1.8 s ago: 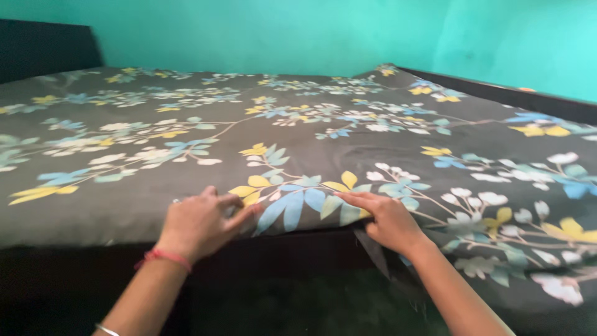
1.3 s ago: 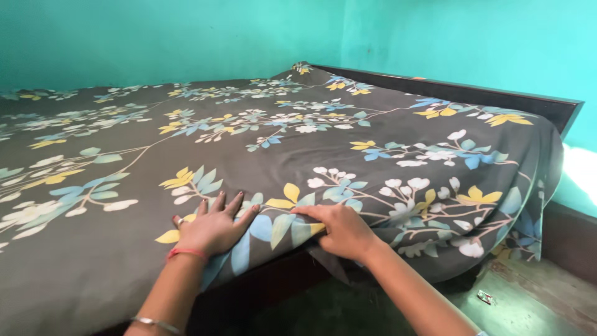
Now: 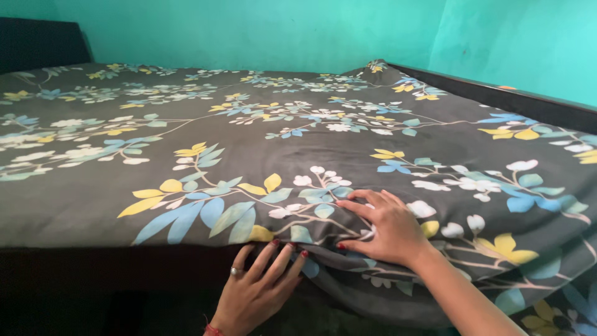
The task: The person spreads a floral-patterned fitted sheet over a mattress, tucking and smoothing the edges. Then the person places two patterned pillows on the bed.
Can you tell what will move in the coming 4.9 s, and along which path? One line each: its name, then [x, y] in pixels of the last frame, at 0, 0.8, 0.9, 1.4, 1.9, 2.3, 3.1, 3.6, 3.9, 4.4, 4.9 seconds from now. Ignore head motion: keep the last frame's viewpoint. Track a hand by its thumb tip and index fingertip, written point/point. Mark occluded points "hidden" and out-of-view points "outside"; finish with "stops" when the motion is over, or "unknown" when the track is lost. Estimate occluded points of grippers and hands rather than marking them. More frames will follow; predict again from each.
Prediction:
grey floral bed sheet: [285, 145] [285, 152] [285, 152] [293, 152] [302, 146] [303, 148] [301, 153] [298, 153] [302, 154] [303, 157] [316, 156]
left hand: [300, 282]/[303, 256] [302, 287]/[313, 266] [301, 296]/[310, 273] [302, 258]/[307, 229] [376, 206]/[367, 196] [378, 223]/[373, 228] [354, 212]/[344, 190] [365, 187]/[350, 179] [378, 224]/[356, 225] [370, 205]/[351, 176] [373, 217]/[332, 203]
right hand: [343, 247]/[340, 205] [344, 223]/[334, 198] [348, 219]/[336, 194] [370, 201]/[356, 177] [377, 212]/[363, 184] [392, 203]/[376, 175] [395, 186]/[376, 157] [396, 225]/[381, 191] [395, 230]/[392, 196] [483, 211]/[460, 191] [481, 239]/[472, 196]

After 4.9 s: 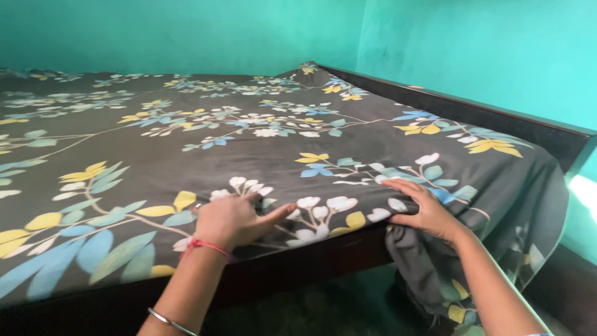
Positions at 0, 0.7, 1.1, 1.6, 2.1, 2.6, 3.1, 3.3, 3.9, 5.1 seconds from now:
grey floral bed sheet: [238, 157] [262, 157] [278, 149] [300, 147] [291, 140] [289, 136] [278, 141] [279, 140] [292, 141] [310, 142]
left hand: [292, 212]/[258, 203] [286, 200]/[267, 185] [291, 189]/[270, 179] [387, 186]/[375, 178] [416, 193]/[428, 168] [411, 154]/[416, 127] [411, 151]/[411, 127] [409, 152]/[409, 130] [415, 158]/[417, 144] [467, 178]/[438, 153]
right hand: [394, 222]/[385, 184] [400, 218]/[399, 182] [404, 216]/[404, 181] [445, 187]/[425, 172] [469, 193]/[473, 191] [470, 119]/[447, 134] [438, 150]/[430, 151] [432, 169]/[427, 171] [423, 205]/[412, 192] [467, 208]/[473, 213]

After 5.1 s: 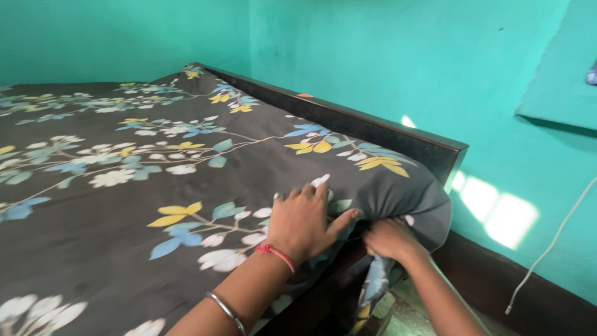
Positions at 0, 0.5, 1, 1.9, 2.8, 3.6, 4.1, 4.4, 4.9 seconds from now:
grey floral bed sheet: [159, 191] [223, 169] [231, 174] [228, 170] [225, 173] [223, 172] [218, 173] [215, 174] [220, 165]
left hand: [353, 224]/[322, 189] [382, 212]/[375, 167] [386, 187]/[375, 163] [380, 193]/[395, 153] [401, 171]/[411, 145] [382, 148]/[382, 140] [397, 178]/[389, 162] [371, 181]/[369, 165] [345, 227]/[336, 191]
right hand: [365, 233]/[372, 236] [359, 236]/[363, 237] [396, 202]/[394, 205] [389, 221]/[384, 218] [363, 231]/[371, 213] [373, 190]/[370, 186] [409, 200]/[394, 182] [399, 165]/[386, 172] [395, 165]/[432, 158]

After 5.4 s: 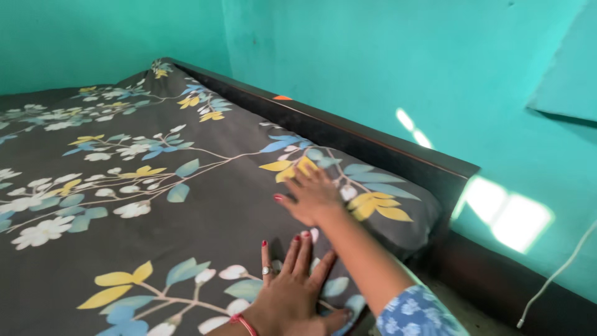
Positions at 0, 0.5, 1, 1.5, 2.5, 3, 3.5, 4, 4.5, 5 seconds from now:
grey floral bed sheet: [159, 205] [150, 195] [146, 191] [148, 197] [143, 199] [139, 212] [45, 265] outside outside outside
left hand: [349, 306]/[332, 243] [250, 214]/[236, 188] [246, 207]/[232, 181] [246, 211]/[233, 186] [240, 221]/[229, 199] [248, 229]/[235, 208] outside/[327, 294] outside outside outside
right hand: [274, 202]/[282, 177] [285, 168]/[307, 139] [274, 149]/[289, 128] [303, 174]/[318, 149] [329, 166]/[349, 151] [336, 174]/[356, 155] [262, 251]/[265, 223] [295, 255]/[317, 223] outside/[85, 332] outside

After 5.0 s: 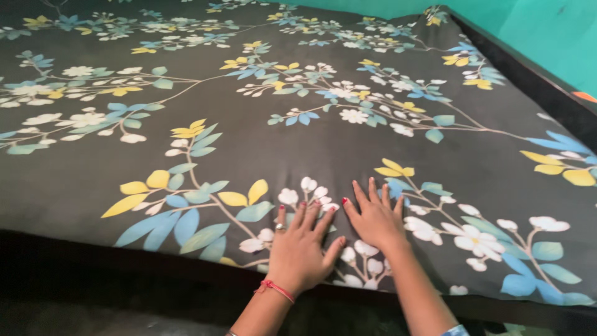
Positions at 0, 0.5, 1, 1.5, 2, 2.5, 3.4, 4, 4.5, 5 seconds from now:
grey floral bed sheet: [294, 129] [262, 120] [224, 115] [232, 119] [238, 117] [389, 126] stops
left hand: [343, 238]/[329, 203] [221, 189]/[207, 167] [198, 206]/[185, 178] [118, 174]/[103, 154] [116, 184]/[94, 163] [140, 186]/[120, 167] [398, 227]/[377, 195] [475, 185]/[446, 144] outside unknown
right hand: [344, 204]/[356, 181] [262, 188]/[288, 167] [206, 226]/[229, 180] [157, 189]/[187, 159] [154, 227]/[173, 184] [323, 281]/[337, 236] outside outside unknown

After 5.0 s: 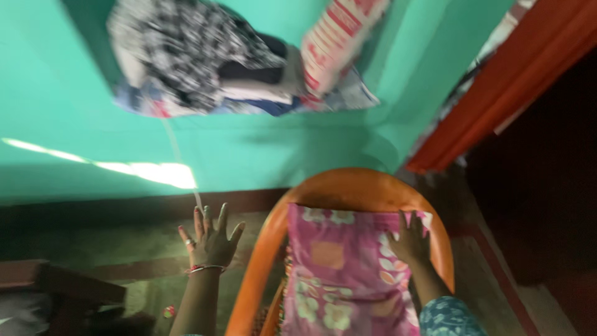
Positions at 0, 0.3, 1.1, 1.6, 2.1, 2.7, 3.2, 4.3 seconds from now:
pink flower-patterned pillow: [347, 280] [347, 280] [384, 291] [386, 299] outside hidden hidden outside
left hand: [245, 225]/[225, 203] [322, 248]/[304, 232] [352, 271]/[340, 261] [333, 268]/[330, 264] outside unknown
right hand: [386, 231]/[402, 208] [395, 261]/[425, 241] [402, 275]/[408, 275] [414, 268]/[415, 259] [199, 276]/[210, 243] unknown

